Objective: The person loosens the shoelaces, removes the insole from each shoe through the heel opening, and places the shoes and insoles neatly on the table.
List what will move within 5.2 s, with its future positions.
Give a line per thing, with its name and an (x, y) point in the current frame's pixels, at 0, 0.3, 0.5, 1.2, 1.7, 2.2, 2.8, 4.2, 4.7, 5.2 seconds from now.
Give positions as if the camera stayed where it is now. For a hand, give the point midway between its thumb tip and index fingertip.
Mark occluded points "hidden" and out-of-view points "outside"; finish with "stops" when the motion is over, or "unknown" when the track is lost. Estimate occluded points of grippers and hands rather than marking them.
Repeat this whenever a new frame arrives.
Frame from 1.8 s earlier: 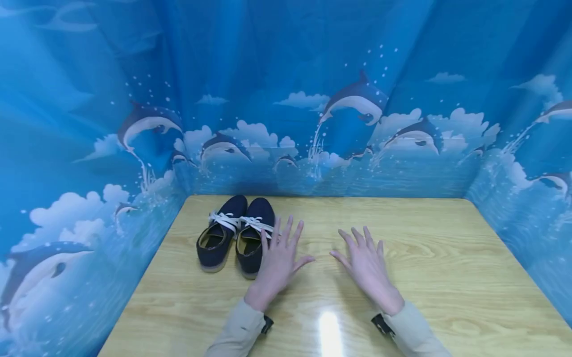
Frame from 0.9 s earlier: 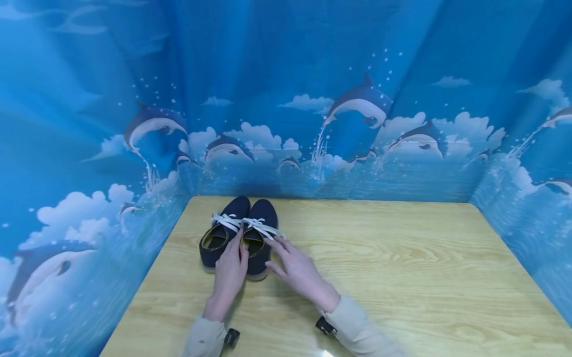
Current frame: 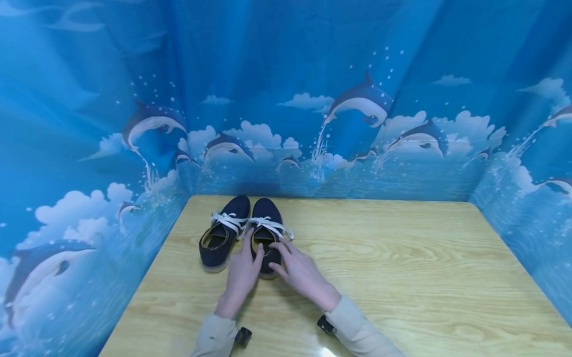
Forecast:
navy canvas shoe: (267, 236) (269, 236) (272, 236) (277, 235) (283, 236) (287, 237) (288, 237) (300, 249) stops
white shoelace: (268, 225) (270, 225) (272, 226) (276, 228) (279, 230) (282, 232) (283, 231) (296, 249) (297, 252) (300, 252)
left hand: (256, 237) (262, 237) (267, 238) (278, 243) (284, 246) (267, 230) (270, 232) (289, 251) (283, 241) (291, 245)
right hand: (268, 254) (273, 254) (278, 253) (287, 253) (297, 254) (300, 248) (301, 246) (329, 248) (328, 248) (319, 247)

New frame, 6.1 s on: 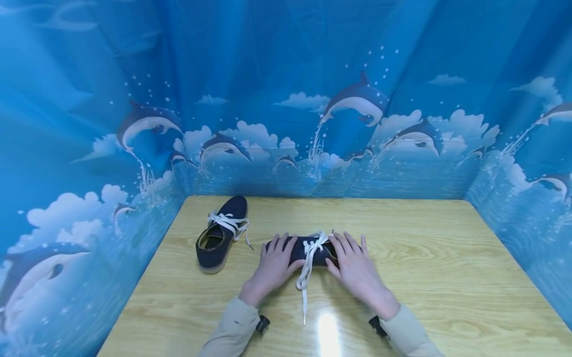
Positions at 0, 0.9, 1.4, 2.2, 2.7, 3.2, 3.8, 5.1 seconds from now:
navy canvas shoe: (312, 251) (320, 255) (321, 257) stops
white shoelace: (310, 254) (319, 259) (321, 261) (324, 262) (324, 266) stops
left hand: (300, 248) (308, 253) (310, 256) unknown
right hand: (328, 248) (336, 253) (338, 257) (336, 254) (321, 250) (321, 255) (320, 250) (325, 252)

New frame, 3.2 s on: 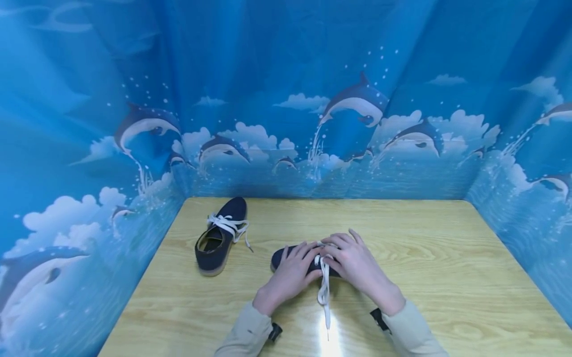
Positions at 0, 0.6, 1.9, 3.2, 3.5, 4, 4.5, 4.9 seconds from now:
right hand: (321, 257) (321, 252) (325, 254) (325, 252) (329, 252) (334, 237) (325, 252) (328, 252)

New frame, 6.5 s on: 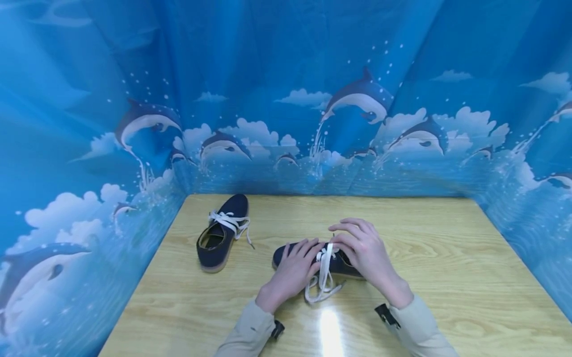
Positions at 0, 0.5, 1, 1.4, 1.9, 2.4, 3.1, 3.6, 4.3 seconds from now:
right hand: (331, 244) (328, 243) (331, 250) (331, 247) (339, 231) (329, 253) (347, 224) (325, 248) (349, 224)

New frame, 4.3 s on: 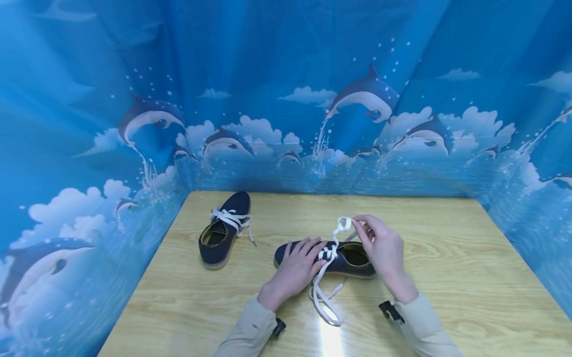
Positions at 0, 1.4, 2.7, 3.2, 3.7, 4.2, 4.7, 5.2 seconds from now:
right hand: (352, 223) (333, 247) (335, 247) (335, 249) (339, 242) (334, 247) (341, 238) (334, 247)

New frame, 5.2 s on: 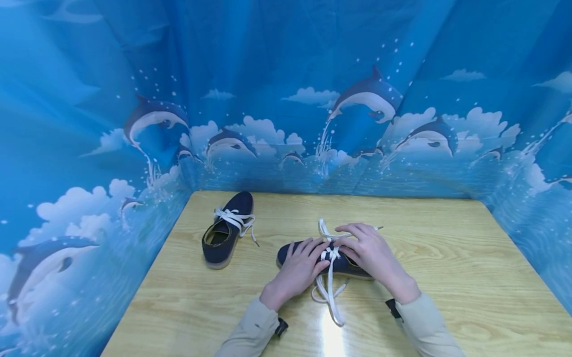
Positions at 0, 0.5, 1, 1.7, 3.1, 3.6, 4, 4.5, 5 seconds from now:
white shoelace: (332, 258) (335, 254) (334, 255) (333, 254) (341, 247) (336, 252) (342, 244) (337, 247) (346, 236)
right hand: (337, 247) (347, 232) (340, 248) (346, 235) (364, 221) (343, 244) (358, 225) (342, 246) (365, 222)

